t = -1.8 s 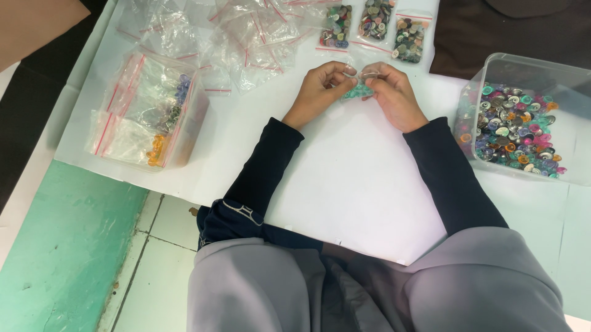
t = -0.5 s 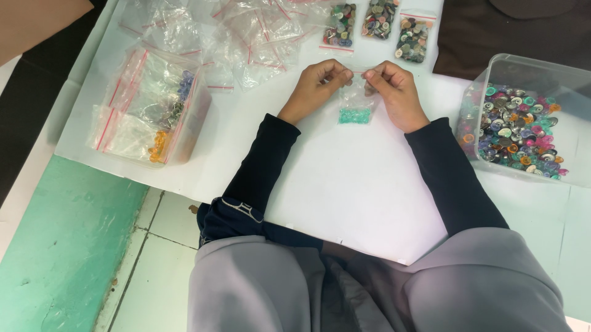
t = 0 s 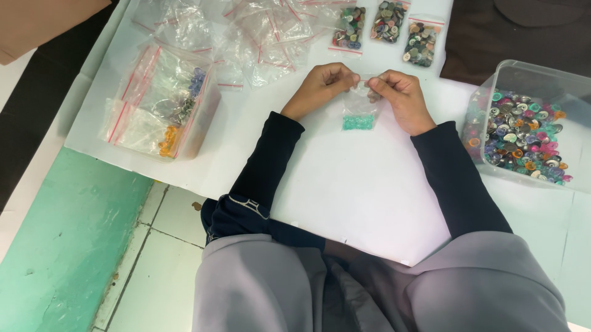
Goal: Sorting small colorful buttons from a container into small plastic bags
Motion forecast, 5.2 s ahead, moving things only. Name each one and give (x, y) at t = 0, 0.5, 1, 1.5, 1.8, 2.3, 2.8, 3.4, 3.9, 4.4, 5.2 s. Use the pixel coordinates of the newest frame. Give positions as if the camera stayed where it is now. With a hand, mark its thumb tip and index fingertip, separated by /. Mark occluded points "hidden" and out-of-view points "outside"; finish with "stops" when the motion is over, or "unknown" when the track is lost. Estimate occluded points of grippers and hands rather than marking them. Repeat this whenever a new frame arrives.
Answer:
small zip bag of teal buttons: (359, 103) (357, 112) (301, 112) (151, 98) (148, 98) (165, 95) (163, 91) (159, 103) stops
heap of mixed colorful buttons: (523, 136) (523, 136) (523, 136) (523, 136) (523, 136) (523, 136) (523, 136) (523, 136) (539, 153) (514, 140) (540, 139)
left hand: (358, 78)/(352, 87) (349, 88)/(348, 97) (286, 113)/(283, 112) (106, 112)/(106, 108) (98, 111)/(71, 98) (169, 121)/(148, 107) (167, 115)/(144, 100) (333, 144)/(330, 129) (512, 164)/(533, 140) (478, 159)/(494, 122) (565, 130)/(546, 112)
right hand: (372, 81)/(370, 88) (372, 81)/(372, 102) (303, 115)/(300, 119) (146, 108)/(132, 68) (147, 102)/(129, 73) (171, 96)/(155, 81) (176, 90)/(170, 91) (341, 140)/(337, 128) (525, 173)/(549, 134) (497, 163)/(518, 123) (567, 133)/(573, 107)

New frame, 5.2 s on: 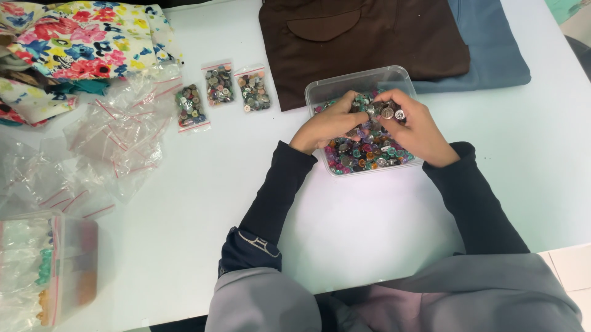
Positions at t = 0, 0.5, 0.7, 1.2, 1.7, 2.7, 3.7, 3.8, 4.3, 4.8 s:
left hand: (377, 118)/(368, 104) (371, 120)/(372, 92) (375, 127)/(380, 86) (365, 167)/(369, 104) (364, 130)/(365, 111) (375, 115)/(367, 70) (357, 137)/(357, 138) (358, 136)/(358, 138) (373, 113)/(360, 130) (292, 141)/(301, 126)
right hand: (383, 117)/(373, 98) (382, 119)/(379, 94) (381, 120)/(370, 95) (362, 162)/(358, 115) (382, 127)/(365, 102) (388, 113)/(374, 94) (378, 123)/(372, 124) (377, 122)/(372, 122) (373, 117)/(380, 119) (308, 210)/(303, 208)

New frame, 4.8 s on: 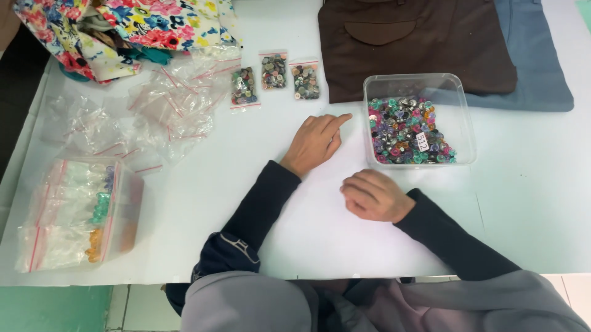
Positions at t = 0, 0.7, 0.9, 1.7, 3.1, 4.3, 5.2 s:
white paper label marked 512: (422, 141) (422, 141) (422, 141) (422, 141) hidden hidden (426, 127)
left hand: (339, 128)/(351, 115) (305, 140)/(305, 128) (307, 139)/(304, 136) (304, 140)/(306, 128) (408, 138)/(399, 127) (411, 107)/(417, 100) (416, 99)/(419, 86)
right hand: (344, 194)/(341, 191) (317, 138)/(315, 130) (318, 137)/(321, 133) (322, 139)/(319, 131) (420, 120)/(407, 113) (436, 116)/(424, 97) (426, 119)/(419, 103)

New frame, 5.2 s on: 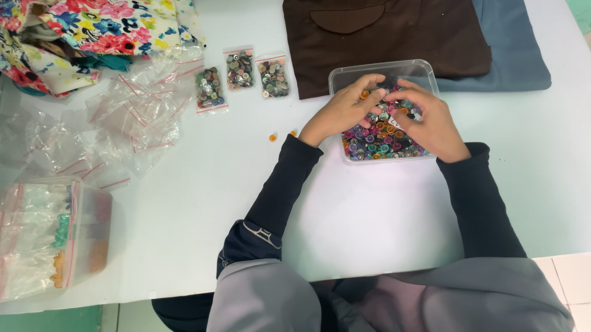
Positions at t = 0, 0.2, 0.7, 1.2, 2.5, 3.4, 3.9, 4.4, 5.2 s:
orange button: (365, 94) (366, 94) (301, 110) (243, 124) (227, 141) hidden hidden (228, 141) (228, 141)
orange button: hidden hidden (402, 95) hidden (250, 143) (249, 140) stops
left hand: (381, 93)/(384, 78) (382, 92)/(381, 88) (359, 104)/(362, 108) (245, 129)/(244, 122) (228, 147)/(223, 135) (249, 144)/(248, 137) (268, 151)/(255, 120) (373, 160)/(382, 144) (370, 133)/(366, 121)
right hand: (394, 113)/(386, 97) (383, 129)/(376, 120) (395, 100)/(397, 91) (283, 185)/(280, 182) (263, 139)/(264, 130) (293, 136)/(286, 130) (288, 165)/(278, 156) (382, 139)/(377, 119) (384, 134)/(372, 108)

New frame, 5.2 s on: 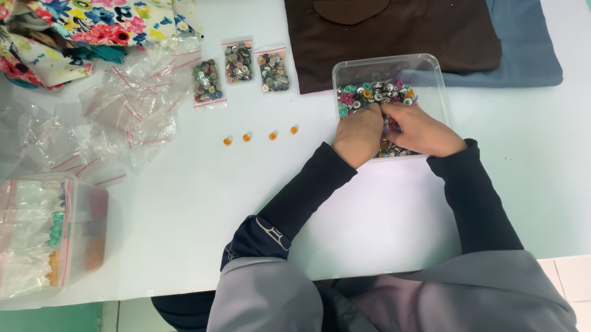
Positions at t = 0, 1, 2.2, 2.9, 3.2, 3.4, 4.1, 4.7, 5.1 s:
orange button: hidden hidden hidden hidden (371, 83) (353, 91) hidden hidden hidden
orange button: hidden hidden (412, 109) (406, 100) (403, 95) (379, 109) (299, 154) (302, 135) (300, 135)
heap of mixed colorful buttons: (383, 115) (391, 118) (390, 124) (377, 134) stops
left hand: (374, 132)/(370, 119) (391, 110)/(392, 87) (394, 105)/(396, 103) (382, 88)/(376, 89) (372, 88)/(371, 71) (359, 94)/(355, 82) (279, 148)/(277, 141) (285, 144)/(276, 140) (317, 129)/(314, 116)
right hand: (389, 134)/(376, 107) (414, 102)/(398, 72) (410, 94)/(391, 82) (389, 96)/(381, 89) (390, 92)/(385, 95) (405, 81)/(398, 81) (296, 160)/(296, 153) (298, 143)/(296, 130) (332, 115)/(319, 105)

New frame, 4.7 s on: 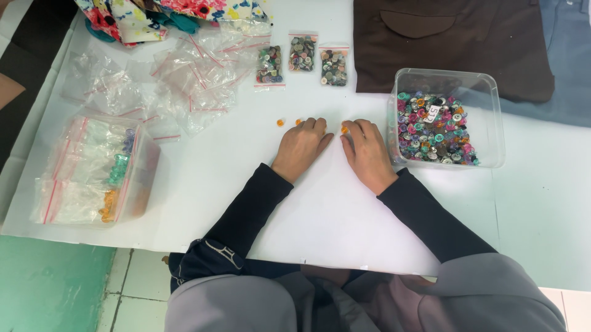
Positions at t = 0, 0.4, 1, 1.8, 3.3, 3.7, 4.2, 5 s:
orange button: hidden hidden hidden hidden hidden hidden (430, 104) (289, 109)
orange button: hidden hidden hidden hidden hidden hidden (456, 88) (325, 138)
left hand: (327, 136)/(320, 130) (368, 124)/(369, 111) (405, 157)/(402, 130) (426, 120)/(423, 113) (416, 142)/(415, 137) (415, 140)/(412, 137) (438, 108)/(421, 111) (294, 114)/(289, 109)
right hand: (343, 136)/(344, 123) (389, 112)/(380, 99) (414, 138)/(403, 109) (438, 122)/(426, 114) (440, 109)/(431, 105) (446, 100)/(435, 97) (457, 95)/(448, 88) (328, 141)/(323, 135)

